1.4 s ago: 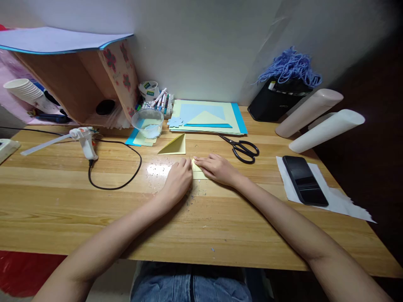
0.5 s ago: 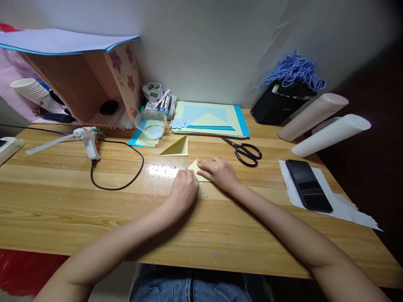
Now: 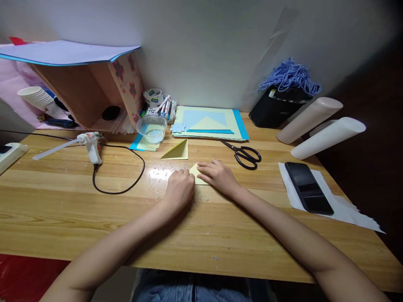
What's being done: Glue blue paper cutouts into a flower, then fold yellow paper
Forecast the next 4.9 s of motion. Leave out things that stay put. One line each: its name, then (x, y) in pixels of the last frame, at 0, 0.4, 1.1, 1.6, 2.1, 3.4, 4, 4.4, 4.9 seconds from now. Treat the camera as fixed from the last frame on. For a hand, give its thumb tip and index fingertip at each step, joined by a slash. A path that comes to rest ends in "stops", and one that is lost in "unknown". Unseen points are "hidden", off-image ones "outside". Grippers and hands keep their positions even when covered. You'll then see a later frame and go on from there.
left hand: (187, 180)/(188, 184) (191, 173)/(193, 171) (192, 173)/(198, 166) (194, 176)/(194, 177) (191, 181)/(193, 182) (192, 174)/(190, 170) (190, 172)/(192, 172) (194, 177)/(194, 181) (194, 172)/(190, 177)
right hand: (199, 175)/(197, 169) (201, 175)/(198, 177) (202, 176)/(201, 177) (201, 176)/(201, 176) (201, 174)/(196, 169) (201, 175)/(199, 164) (207, 172)/(206, 173) (205, 179)/(204, 180) (202, 170)/(207, 173)

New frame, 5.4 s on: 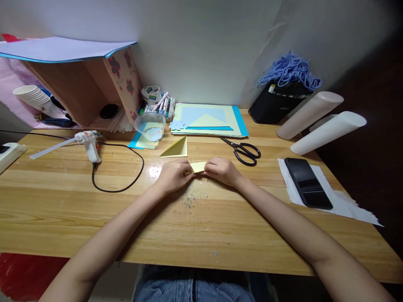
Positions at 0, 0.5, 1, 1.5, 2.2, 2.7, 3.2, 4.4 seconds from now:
left hand: (196, 174)/(193, 176) (197, 172)/(190, 174) (196, 171)/(188, 174) (196, 171)/(186, 172) (195, 171)/(199, 166) (188, 172)/(199, 165) (185, 172)/(200, 166) (199, 168)/(201, 167)
right hand: (203, 173)/(206, 174) (202, 169)/(208, 172) (202, 169)/(207, 171) (202, 169)/(207, 171) (201, 175)/(201, 178) (212, 172)/(211, 178) (210, 174)/(205, 170) (204, 167)/(202, 166)

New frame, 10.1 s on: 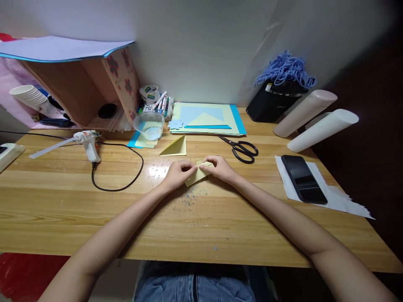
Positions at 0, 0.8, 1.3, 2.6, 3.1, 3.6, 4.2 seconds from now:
left hand: (198, 167)/(196, 175) (194, 163)/(196, 166) (196, 164)/(195, 169) (200, 169)/(195, 159) (198, 169)/(194, 159) (198, 170)/(194, 157) (195, 163)/(192, 153)

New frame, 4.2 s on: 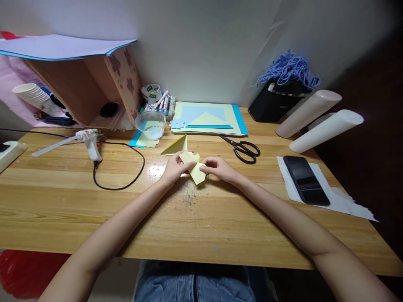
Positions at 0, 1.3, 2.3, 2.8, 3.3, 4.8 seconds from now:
folded yellow paper: (195, 168) (200, 179) (202, 182) (200, 177) stops
left hand: (197, 163)/(193, 153) (203, 172)/(200, 174) (202, 174)/(201, 176) (201, 168)/(199, 171) (202, 169)/(198, 173) (201, 168)/(199, 169)
right hand: (200, 168)/(202, 171) (205, 171)/(204, 172) (206, 175)/(204, 174) (206, 169)/(205, 170) (205, 171)/(205, 173) (202, 165)/(204, 167)

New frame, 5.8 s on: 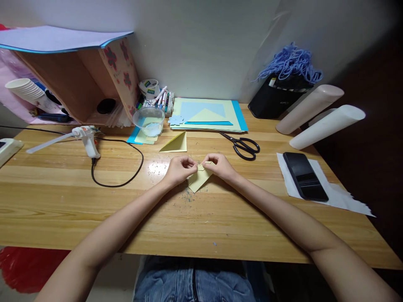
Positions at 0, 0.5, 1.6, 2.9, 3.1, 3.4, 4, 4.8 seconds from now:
folded yellow paper: (199, 178) (205, 150) (201, 140) (195, 164) (194, 165) stops
left hand: (198, 168)/(197, 167) (204, 142)/(201, 145) (201, 128)/(198, 133) (188, 150)/(188, 159) (190, 154)/(188, 161) (189, 154)/(186, 163) (192, 160)/(190, 163) (191, 159)/(189, 164)
right hand: (203, 165)/(204, 167) (184, 190)/(174, 194) (158, 252)/(148, 229) (194, 156)/(195, 159) stops

